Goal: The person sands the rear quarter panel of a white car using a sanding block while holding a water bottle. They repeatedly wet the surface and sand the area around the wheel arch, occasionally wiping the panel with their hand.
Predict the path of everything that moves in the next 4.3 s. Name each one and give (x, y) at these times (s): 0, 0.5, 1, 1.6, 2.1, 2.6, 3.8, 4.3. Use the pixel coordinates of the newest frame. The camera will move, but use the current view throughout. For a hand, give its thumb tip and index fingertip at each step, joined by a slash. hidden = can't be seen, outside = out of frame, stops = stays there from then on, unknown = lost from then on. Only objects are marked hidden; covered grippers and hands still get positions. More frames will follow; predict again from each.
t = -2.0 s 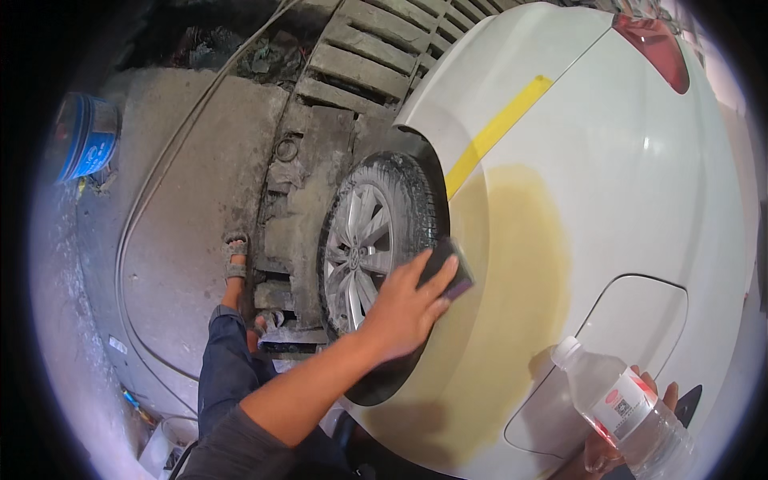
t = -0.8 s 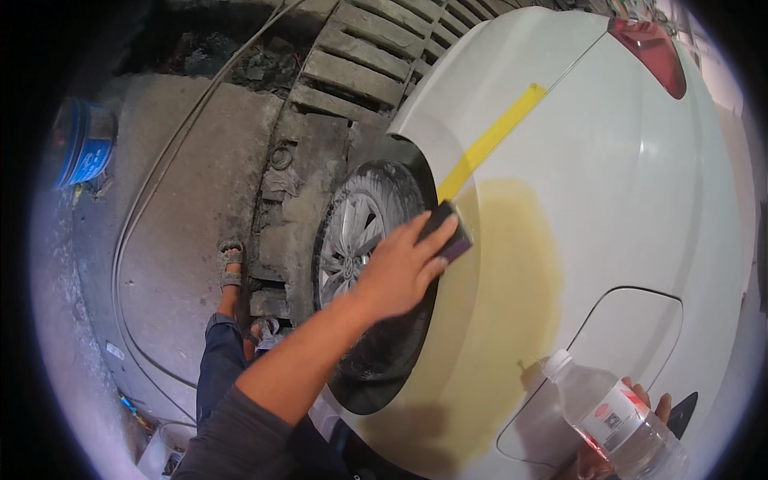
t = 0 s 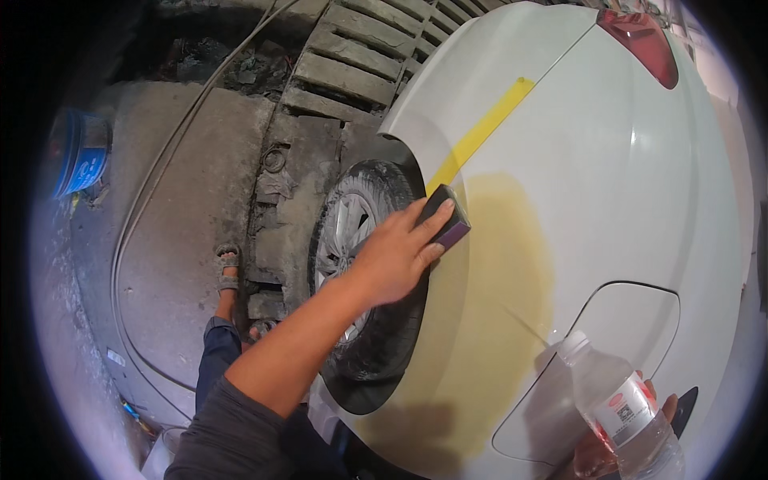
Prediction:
black and purple sanding block: (433, 228) (429, 279) (442, 234) (457, 278) (465, 233) (464, 200) (451, 233) (425, 283)
left hand: (434, 257)/(443, 212) (432, 293)/(440, 247) (454, 259)/(449, 208) (469, 281)/(455, 231) (480, 243)/(460, 200) (482, 225)/(460, 186) (464, 248)/(449, 206) (435, 294)/(437, 248)

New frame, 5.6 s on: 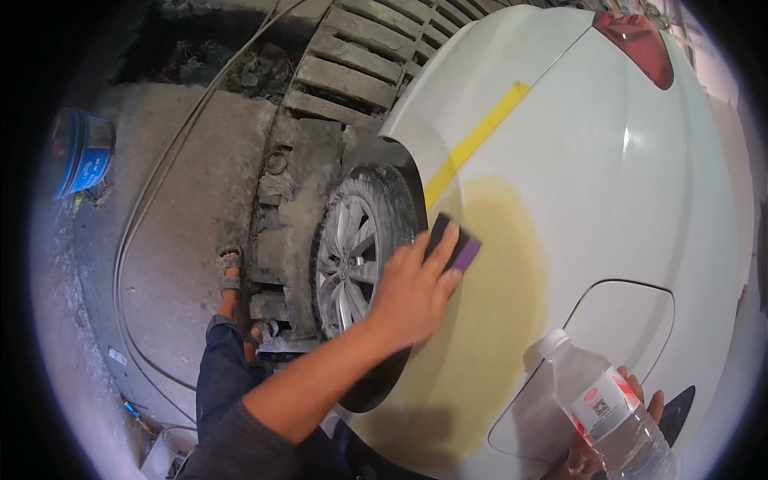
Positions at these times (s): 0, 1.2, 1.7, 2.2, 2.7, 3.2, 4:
black and purple sanding block: (442, 257) (448, 240) (445, 237) (443, 293) (436, 308) (436, 298) (442, 287)
left hand: (453, 286)/(451, 233) (456, 268)/(447, 219) (454, 270)/(446, 218) (450, 312)/(452, 261) (453, 316)/(440, 267) (449, 284)/(428, 243) (450, 271)/(432, 231)
right hand: (570, 424)/(627, 383) (571, 429)/(616, 381) (586, 427)/(618, 382) (594, 425)/(627, 376) (614, 415)/(638, 376) (555, 447)/(641, 388) (564, 440)/(606, 383)

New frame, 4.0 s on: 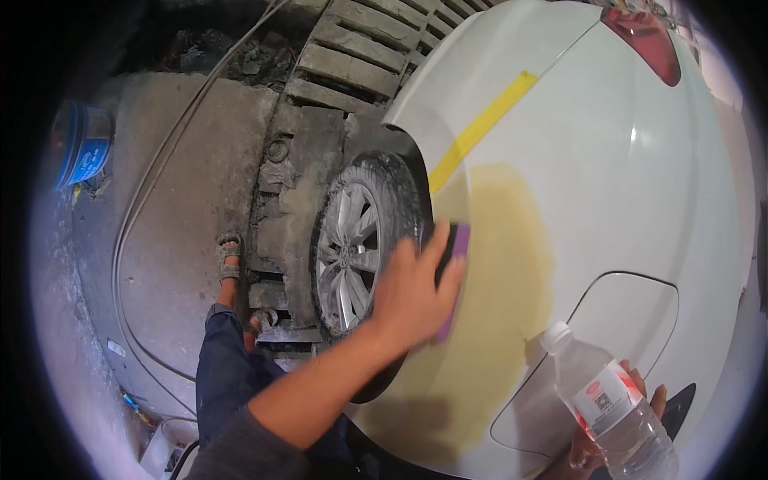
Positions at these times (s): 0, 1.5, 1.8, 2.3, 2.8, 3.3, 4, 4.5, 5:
black and purple sanding block: (446, 276) (440, 300) (440, 300) (428, 234) (435, 230) (438, 223) (450, 232) (451, 206) (435, 291)
left hand: (455, 260)/(437, 218) (453, 287)/(439, 240) (452, 278)/(431, 238) (435, 258)/(439, 210) (436, 250)/(447, 205) (438, 242)/(450, 198) (449, 244)/(453, 195) (461, 230)/(457, 182) (447, 302)/(447, 253)
right hand: (566, 435)/(610, 379) (576, 434)/(631, 375) (565, 440)/(632, 380) (569, 427)/(645, 379) (599, 393)/(622, 374) (601, 391)/(615, 378) (574, 421)/(642, 376) (574, 431)/(640, 381) (571, 427)/(647, 378)

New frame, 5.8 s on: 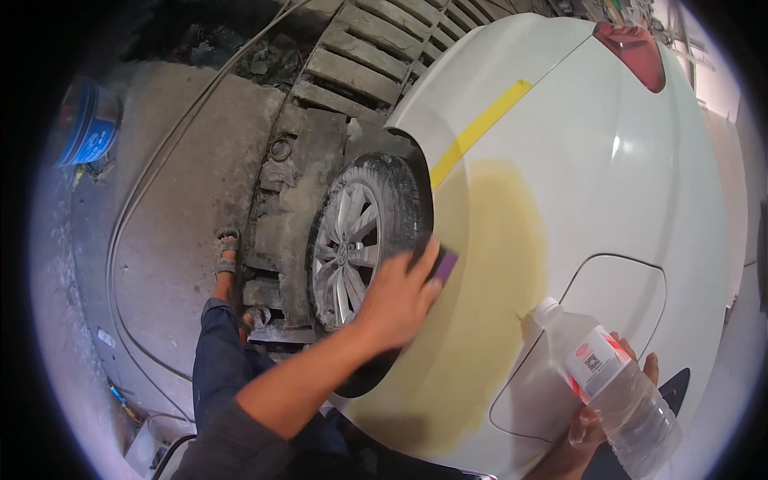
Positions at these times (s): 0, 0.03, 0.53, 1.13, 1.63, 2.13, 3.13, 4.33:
black and purple sanding block: (424, 277) (420, 290) (424, 266) (424, 268) (423, 289) (431, 236) (466, 305) (470, 267)
left hand: (433, 267)/(427, 224) (432, 282)/(427, 239) (433, 272)/(428, 227) (432, 281)/(429, 236) (431, 301)/(441, 259) (437, 266)/(446, 220) (476, 332)/(462, 279) (486, 279)/(461, 236)
right hand: (589, 417)/(645, 346) (591, 416)/(643, 346) (574, 419)/(644, 352) (570, 414)/(645, 352) (574, 417)/(649, 350) (587, 417)/(640, 344) (615, 404)/(634, 352) (592, 401)/(622, 347)

